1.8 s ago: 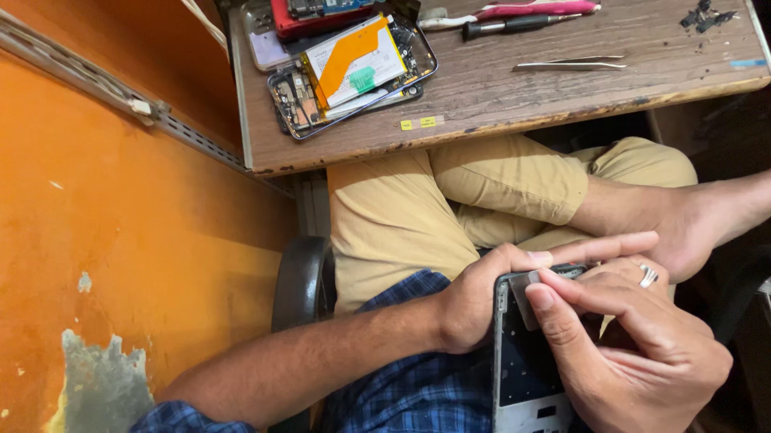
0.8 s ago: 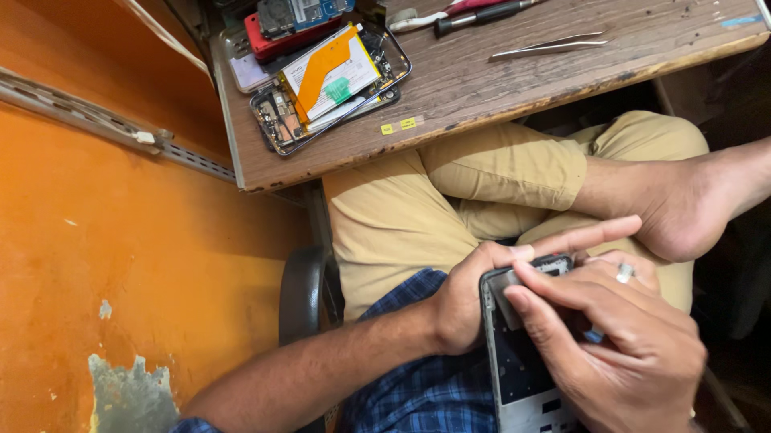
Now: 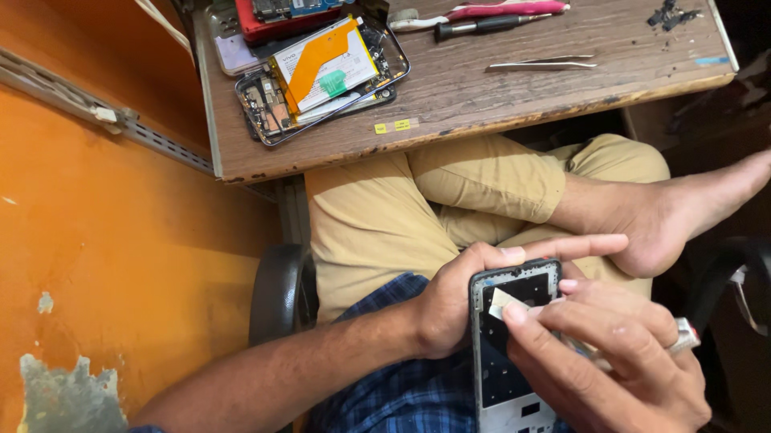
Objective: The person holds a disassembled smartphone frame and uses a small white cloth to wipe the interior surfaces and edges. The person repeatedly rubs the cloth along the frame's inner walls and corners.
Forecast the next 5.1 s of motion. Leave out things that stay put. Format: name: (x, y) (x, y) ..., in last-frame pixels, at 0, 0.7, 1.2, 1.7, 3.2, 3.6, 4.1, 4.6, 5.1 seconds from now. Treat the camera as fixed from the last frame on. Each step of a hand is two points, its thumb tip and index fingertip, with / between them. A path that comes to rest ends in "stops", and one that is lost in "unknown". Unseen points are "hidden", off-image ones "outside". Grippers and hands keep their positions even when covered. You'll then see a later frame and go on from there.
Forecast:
disassembled smartphone frame: (518, 356) (484, 344) (487, 348) (515, 365) stops
small silvery scraper blade: (504, 306) (468, 311) (469, 318) (502, 310) (499, 289) (511, 288) (504, 293) (499, 296) (515, 292)
left hand: (520, 256)/(609, 253) (495, 271)/(584, 281) (501, 270)/(591, 282) (529, 265)/(622, 279) (522, 255)/(602, 271) (524, 259)/(608, 277) (521, 259)/(606, 272) (517, 267)/(606, 280) (521, 263)/(601, 281)
right hand: (521, 347)/(523, 328) (482, 334)/(477, 319) (496, 358)/(497, 341) (515, 348)/(522, 329) (507, 339)/(507, 311) (520, 335)/(521, 308) (499, 338)/(510, 312) (496, 343)/(504, 312) (501, 324)/(518, 306)

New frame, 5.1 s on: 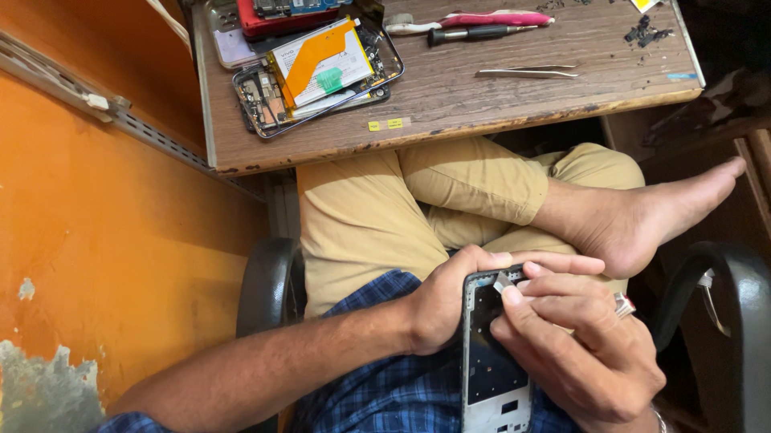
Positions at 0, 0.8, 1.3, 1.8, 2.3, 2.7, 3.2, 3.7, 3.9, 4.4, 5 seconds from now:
disassembled smartphone frame: (500, 358) (488, 359) (478, 339) (496, 343) (501, 342) (494, 325) (582, 330) (573, 328) (570, 336) (559, 340) (555, 342)
small silvery scraper blade: (505, 285) (633, 265) (636, 262) (638, 259) (640, 257) (559, 287) (634, 269) (546, 332) (505, 362) (500, 350) (493, 352)
left hand: (509, 258)/(584, 276) (497, 260)/(582, 279) (473, 257)/(555, 268) (501, 251)/(582, 261) (499, 235)/(568, 246) (454, 197)/(532, 225) (502, 219)/(583, 272) (531, 292)/(570, 318) (535, 298)/(565, 323) (529, 296)/(563, 327) (528, 300)/(557, 329)
right hand: (491, 317)/(508, 298) (623, 274)/(652, 270) outside outside (668, 279)/(674, 277) (570, 292)/(547, 286) (632, 278)/(635, 278) unknown

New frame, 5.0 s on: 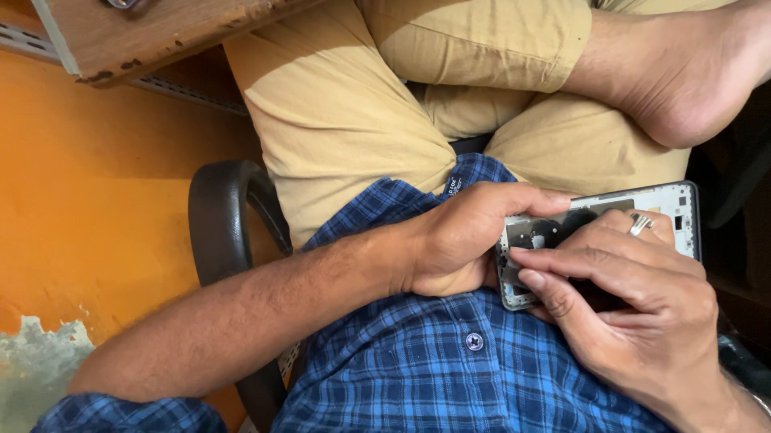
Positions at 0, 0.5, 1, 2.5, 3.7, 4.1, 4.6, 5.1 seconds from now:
small silvery scraper blade: (514, 272) (508, 279) (513, 277) (506, 283) (506, 281) (507, 284) (507, 284) (504, 292)
left hand: (560, 198)/(600, 230) (559, 202)/(578, 241) (558, 202)/(581, 239) stops
right hand: (530, 274)/(526, 249) (521, 285)/(514, 263) (524, 271)/(524, 252) (520, 283)/(515, 265) (522, 279)/(520, 262) (521, 279)/(517, 265) (518, 278)/(515, 262) (526, 290)/(512, 274)

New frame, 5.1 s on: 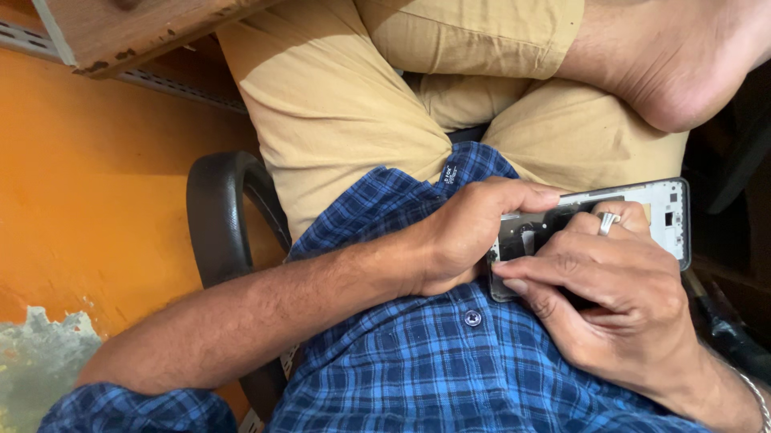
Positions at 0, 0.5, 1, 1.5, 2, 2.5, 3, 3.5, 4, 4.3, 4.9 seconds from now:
disassembled smartphone frame: (589, 241) (590, 240) (592, 240) (596, 240) (601, 240) (603, 239) (659, 155) (674, 105) (698, 101) (630, 137) (586, 151)
small silvery scraper blade: (499, 278) (498, 283) (498, 285) hidden hidden hidden (603, 378) (562, 373) (525, 368) (504, 365) (589, 298)
left hand: (548, 190)/(572, 220) (549, 189)/(573, 218) (551, 187)/(569, 223) (553, 184)/(574, 224) (553, 186)/(576, 226) (553, 187)/(578, 229) (535, 149)/(614, 147) (512, 110)/(636, 89) (526, 125)/(647, 93) (516, 139)/(615, 125) (487, 161)/(589, 132)
right hand: (520, 276)/(506, 260) (519, 281)/(506, 266) (522, 285)/(504, 272) (533, 280)/(504, 276) (532, 290)/(513, 288) (549, 286)/(531, 279) (601, 346)/(602, 319) (658, 326)/(610, 303) (665, 353)/(634, 322) (539, 346)/(534, 339) (598, 284)/(602, 284)

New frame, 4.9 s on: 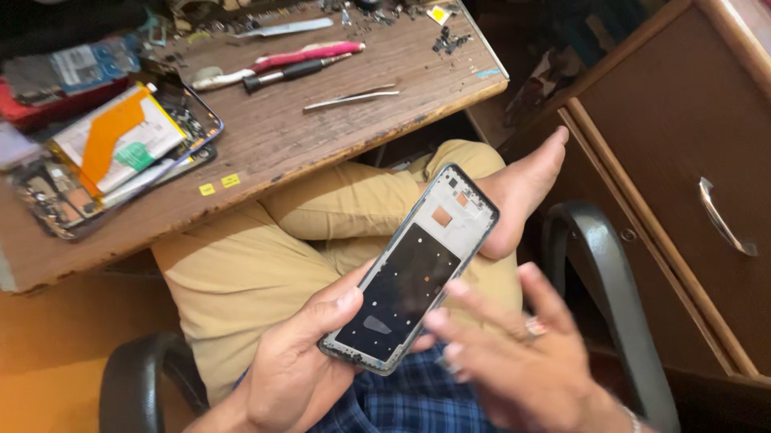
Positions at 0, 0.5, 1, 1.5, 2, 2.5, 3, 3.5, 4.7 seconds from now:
disassembled smartphone frame: (413, 272) (422, 275) (432, 254) (426, 345) (382, 327) (390, 334) (414, 333) (415, 335) (420, 343)
small silvery scraper blade: (453, 367) (486, 357) (514, 310) (481, 286) (471, 304) (397, 334) (367, 306) (366, 302) (375, 319)
left hand: (352, 290)/(420, 257) (359, 308)/(424, 255) (378, 304)/(431, 239) (374, 351)/(438, 315) (355, 256)/(396, 255) (358, 246)/(420, 278) (382, 244)/(412, 300) (385, 240)/(420, 293) (397, 252)/(424, 291)
right hand: (459, 356)/(454, 354) (490, 351)/(492, 342) (518, 305)/(516, 294) (489, 282)/(489, 279) (494, 293)/(487, 290) (419, 341)/(412, 309) (386, 317)/(382, 290) (384, 310)/(381, 288) (392, 326)/(387, 310)

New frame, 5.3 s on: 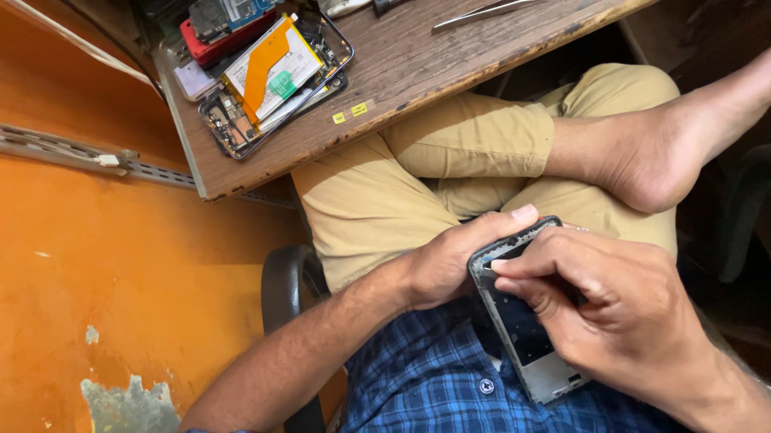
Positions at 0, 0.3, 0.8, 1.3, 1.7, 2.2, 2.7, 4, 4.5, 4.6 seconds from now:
disassembled smartphone frame: (535, 310) (537, 306) (533, 304) (534, 301) (529, 299) (531, 294) (527, 290) (532, 268) (509, 259) (509, 259)
small silvery scraper blade: (492, 274) (496, 281) (498, 293) (512, 313) (512, 323) (509, 319) (525, 353) (523, 333) (503, 315) (500, 317)
left hand: (525, 205)/(571, 244) (527, 202)/(577, 242) (528, 201)/(593, 243) (528, 195)/(595, 247) (529, 198)/(596, 247) (525, 196)/(592, 243) (523, 196)/(589, 244) (457, 166)/(570, 212) (458, 163)/(548, 214) (459, 163)/(547, 214)
right hand: (510, 288)/(508, 274) (513, 296)/(515, 281) (517, 305)/(522, 292) (524, 319)/(528, 304) (523, 328)/(530, 314) (526, 335)/(532, 319) (536, 356)/(532, 334) (539, 339)/(542, 323) (517, 320)/(518, 305) (516, 321)/(517, 306)

